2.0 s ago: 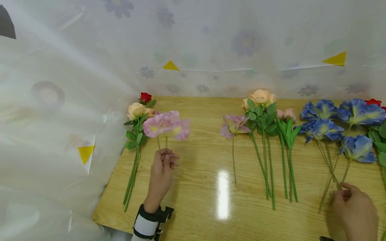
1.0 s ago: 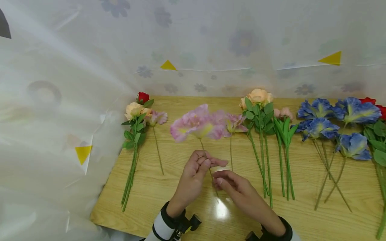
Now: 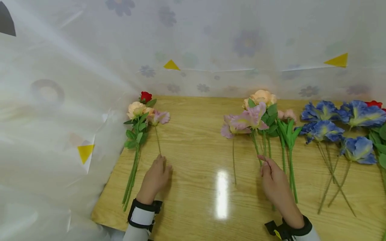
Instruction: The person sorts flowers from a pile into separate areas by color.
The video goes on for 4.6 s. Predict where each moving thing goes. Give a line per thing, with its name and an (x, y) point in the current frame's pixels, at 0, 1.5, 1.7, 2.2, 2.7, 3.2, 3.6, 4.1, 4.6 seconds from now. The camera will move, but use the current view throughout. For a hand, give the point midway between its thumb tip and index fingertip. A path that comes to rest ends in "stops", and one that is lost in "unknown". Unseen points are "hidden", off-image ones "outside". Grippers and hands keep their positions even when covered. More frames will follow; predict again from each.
pink iris flower: (252, 127) (230, 133) (224, 137) (238, 129) (213, 140) (222, 131) (217, 136) (221, 136) (221, 137)
pink iris flower: (157, 124) (154, 109) (156, 102) (160, 97) (174, 96) (176, 98) (180, 97) (181, 97) (193, 105)
left hand: (170, 161) (160, 145) (163, 144) (168, 146) (177, 148) (178, 150) (181, 152) (184, 153) (207, 158)
right hand: (262, 159) (246, 163) (245, 164) (244, 159) (237, 171) (236, 169) (238, 173) (238, 173) (220, 171)

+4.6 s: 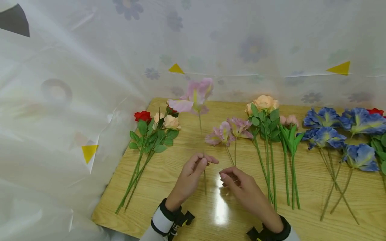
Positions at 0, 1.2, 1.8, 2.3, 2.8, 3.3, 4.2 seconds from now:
pink iris flower: (198, 107) (246, 107) (232, 121) (227, 120) stops
red rose: (171, 112) (171, 112) (171, 112) (169, 110) (162, 115) (151, 93) (229, 97)
left hand: (210, 161) (158, 155) (149, 167) (148, 168) (149, 159) (157, 149) (237, 167)
right hand: (223, 174) (244, 166) (243, 171) (241, 174) (243, 172) (247, 166) (231, 183)

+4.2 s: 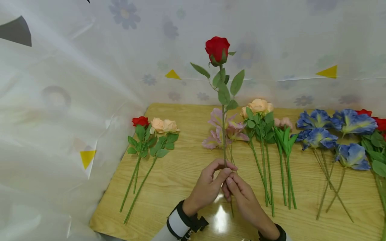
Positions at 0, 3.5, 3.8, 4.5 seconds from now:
red rose: (223, 100) hidden (385, 123) (385, 123)
peach rose: (163, 141) (178, 111) (198, 108) (247, 139)
left hand: (233, 168) (171, 153) (188, 155) (240, 184)

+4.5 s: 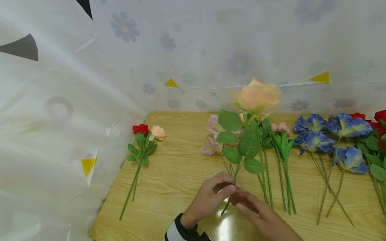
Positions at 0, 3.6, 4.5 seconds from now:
peach rose: (244, 143) hidden (262, 137)
peach rose: (153, 140) (130, 124) (141, 108)
left hand: (238, 187) (132, 171) (149, 165)

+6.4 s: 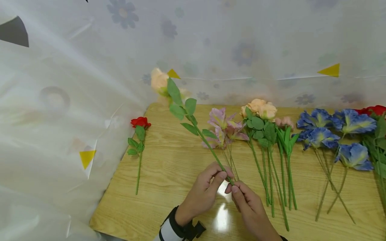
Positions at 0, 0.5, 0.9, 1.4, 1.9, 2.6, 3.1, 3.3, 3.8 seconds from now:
peach rose: (189, 119) (207, 116) (240, 102) (277, 109) (266, 131) stops
red rose: (141, 138) (141, 138) (141, 138) (141, 138) (140, 136) (142, 134) (143, 113) (162, 110) (206, 125)
left hand: (230, 176) (202, 163) (159, 163) (139, 172) (136, 178) (140, 169) (152, 155) (171, 153) (222, 170)
right hand: (233, 191) (242, 186) (268, 179) (293, 175) (289, 178) (289, 179) (275, 177) (264, 177) (244, 182)

